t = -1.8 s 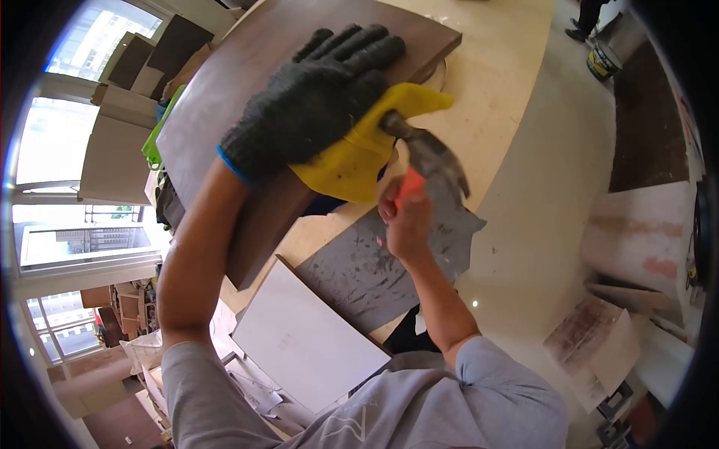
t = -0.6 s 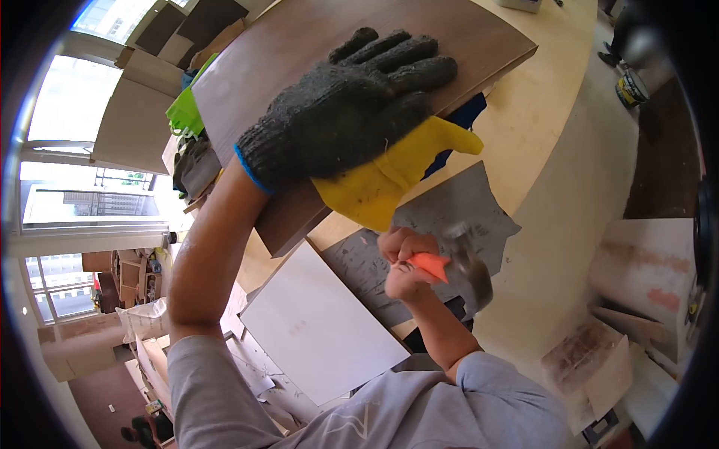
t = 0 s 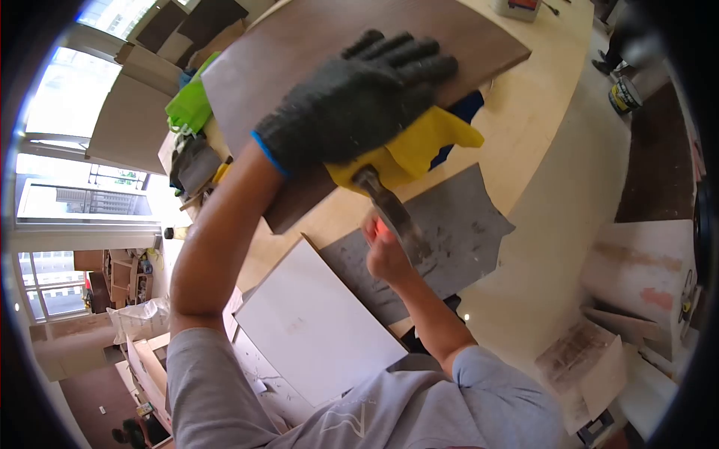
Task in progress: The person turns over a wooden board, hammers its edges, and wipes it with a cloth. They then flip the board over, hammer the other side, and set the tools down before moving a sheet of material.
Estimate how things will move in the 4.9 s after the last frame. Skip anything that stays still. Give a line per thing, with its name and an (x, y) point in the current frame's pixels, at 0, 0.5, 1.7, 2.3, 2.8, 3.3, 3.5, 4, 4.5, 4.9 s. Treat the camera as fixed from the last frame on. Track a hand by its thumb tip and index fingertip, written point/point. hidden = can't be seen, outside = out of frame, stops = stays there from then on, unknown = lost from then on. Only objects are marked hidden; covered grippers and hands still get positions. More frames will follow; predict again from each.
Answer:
wooden board with brown and white faces: (343, 67) (343, 67) (325, 69) (325, 72) (335, 77) (336, 75) (335, 78) (326, 79) (318, 84) (311, 82)
claw hammer with orange handle: (389, 222) (415, 260) (361, 273) (379, 208) (404, 203) (408, 210) (389, 208) (389, 227) (359, 287) (338, 266)
yellow cloth: (399, 155) (315, 197) (315, 183) (308, 193) (312, 209) (308, 205) (310, 207) (309, 203) (315, 196) (312, 203)
left hand: (422, 110)/(442, 79) (289, 115)/(272, 59) (260, 149)/(280, 149) (253, 150)/(271, 159) (255, 163)/(276, 173) (257, 160)/(277, 168) (260, 161)/(278, 168) (259, 164)/(275, 171) (262, 178)/(271, 163) (257, 176)/(270, 162)
right hand: (388, 249)/(378, 242) (398, 274)/(396, 263) (335, 262)/(346, 247) (365, 221)/(374, 225) (388, 220)/(386, 222) (379, 220)/(387, 217) (374, 221)/(380, 224) (369, 228)/(376, 233) (337, 260)/(347, 245) (338, 274)/(350, 261)

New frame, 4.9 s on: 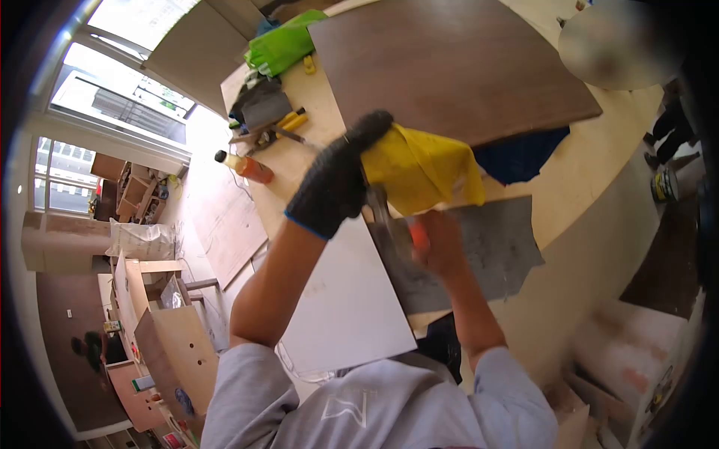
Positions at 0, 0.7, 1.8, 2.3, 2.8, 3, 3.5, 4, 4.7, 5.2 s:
wooden board with brown and white faces: (440, 70) (448, 75) (448, 75) (448, 75) (448, 75) (448, 75) (448, 75) (434, 74) (428, 77) (426, 76)
claw hammer with orange handle: (404, 238) (445, 222) (469, 268) (500, 260) (498, 264) (496, 266) (448, 264) (430, 266) (461, 254) (427, 217)
yellow cloth: (420, 168) (389, 169) (427, 203) (427, 203) (435, 206) (452, 268) (401, 162) (404, 169) (403, 179) (435, 189)
left hand: (378, 125)/(386, 119) (364, 111)/(388, 117) (386, 186)/(387, 170) (420, 222)/(428, 211) (432, 228)/(431, 220) (424, 219)/(425, 201) (375, 124)/(361, 111) (376, 126)/(387, 124) (373, 122)/(381, 119) (383, 115)/(393, 120)
right hand: (402, 245)/(416, 237) (430, 240)/(423, 229) (471, 278)/(474, 278) (500, 271)/(484, 282) (485, 275)/(482, 273) (487, 280)/(478, 278) (428, 264)/(435, 256) (405, 257)/(414, 238) (433, 221)/(441, 221) (416, 219)/(427, 217)

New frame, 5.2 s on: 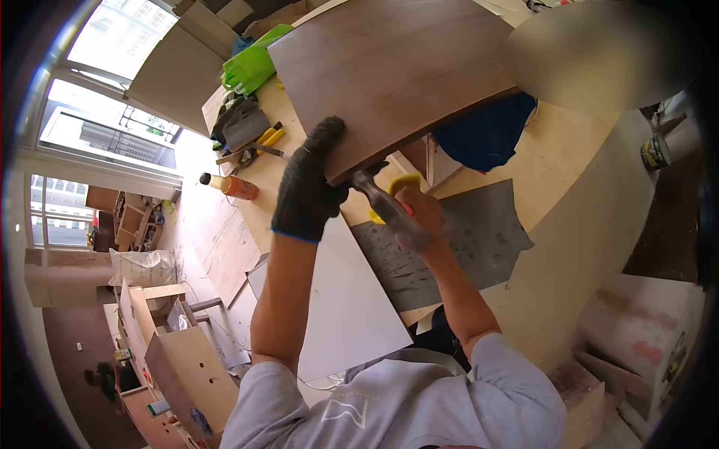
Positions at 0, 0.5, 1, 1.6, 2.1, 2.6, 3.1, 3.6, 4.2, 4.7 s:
wooden board with brown and white faces: (384, 76) (403, 60) (403, 60) (403, 60) (403, 60) (403, 60) (392, 77) (402, 74) (401, 80) (401, 80)
claw hammer with orange handle: (395, 213) (458, 271) (486, 251) (507, 200) (500, 234) (477, 229) stops
yellow cloth: (402, 185) (397, 195) (530, 202) (533, 136) (566, 206) (537, 166) (553, 144) (579, 102) outside (485, 33)
left hand: (336, 123)/(351, 125) (386, 203)/(385, 184) (471, 158)/(472, 134) (448, 104)/(452, 71) (477, 231)/(480, 206) (276, 106)/(310, 104) (411, 133)/(411, 128) outside (436, 18)/(412, 1) (435, 16)/outside
right hand: (387, 217)/(398, 213) (453, 286)/(446, 285) (496, 270)/(474, 268) (498, 201)/(495, 205) (475, 226)/(478, 220) (536, 156)/(532, 133) (488, 63)/(485, 56) (521, 127)/(520, 108) (489, 23)/(493, 20) (509, 81)/(513, 73)

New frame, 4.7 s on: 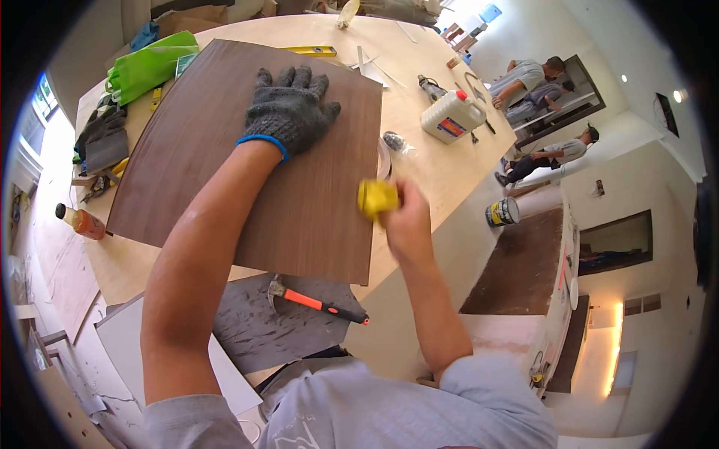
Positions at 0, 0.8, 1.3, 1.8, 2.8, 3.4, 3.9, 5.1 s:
wooden board with brown and white faces: (267, 163) (267, 163) (267, 163) (267, 163) outside (592, 379) (585, 387) (592, 350)
yellow cloth: (377, 198) (373, 86) (377, 100) (312, 287) (308, 299) stops
left hand: (330, 104)/(318, 76) (335, 106)/(325, 79) (323, 108)/(321, 82) (327, 115)/(325, 90) unknown
right hand: (373, 188)/(379, 180) (374, 85)/(368, 85) (393, 102)/(391, 97) (342, 281)/(345, 253) (624, 151)/(620, 117) (649, 379)/(654, 346) (649, 389)/(655, 356) unknown

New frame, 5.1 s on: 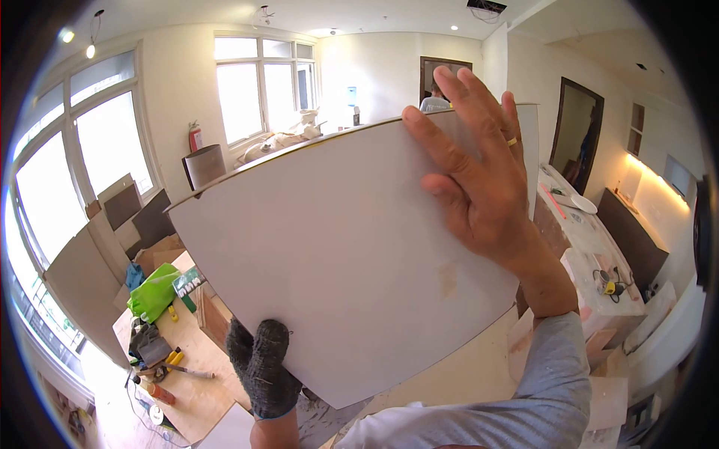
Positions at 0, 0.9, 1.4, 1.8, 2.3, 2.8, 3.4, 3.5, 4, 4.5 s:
wooden board with brown and white faces: (359, 247) (316, 265) (245, 311) (252, 307) (257, 317) (264, 322) (258, 321) (255, 320) (247, 325) (249, 325)
claw hammer with orange handle: (338, 384) (338, 384) (338, 384) (338, 384) (338, 384) (338, 384) (377, 332) (369, 324) (343, 328) (349, 318)
left hand: (272, 323)/(266, 294) (245, 251)/(241, 228) (256, 222)/(240, 233) (253, 239)/(241, 251) (251, 241)/(241, 248) (246, 242)/(239, 248) (252, 239)/(242, 252) stops
right hand: (422, 178)/(411, 118) (382, 161)/(382, 156) (296, 269)/(290, 281) (300, 276)/(294, 287) (330, 391)/(328, 379) (329, 389)/(331, 387) (358, 318)/(351, 317) (352, 310)/(347, 303) (339, 307)/(337, 294) (337, 304)/(334, 290)

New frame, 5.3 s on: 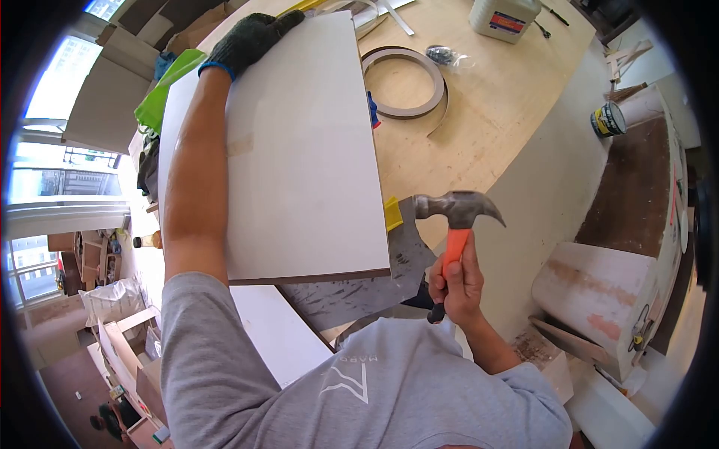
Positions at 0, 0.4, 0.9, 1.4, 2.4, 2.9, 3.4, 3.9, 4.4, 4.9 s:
claw hammer with orange handle: (455, 245) (462, 161) (450, 107) (445, 92) (433, 64) (437, 82) (449, 86) (441, 90) (447, 127) (433, 153)
left hand: (299, 15)/(278, 34) (298, 15)/(275, 38) (295, 15)/(276, 32) (290, 17)/(276, 34) stops
right hand: (448, 265)/(455, 224) (460, 167)/(465, 135) (423, 111)/(427, 84) unknown

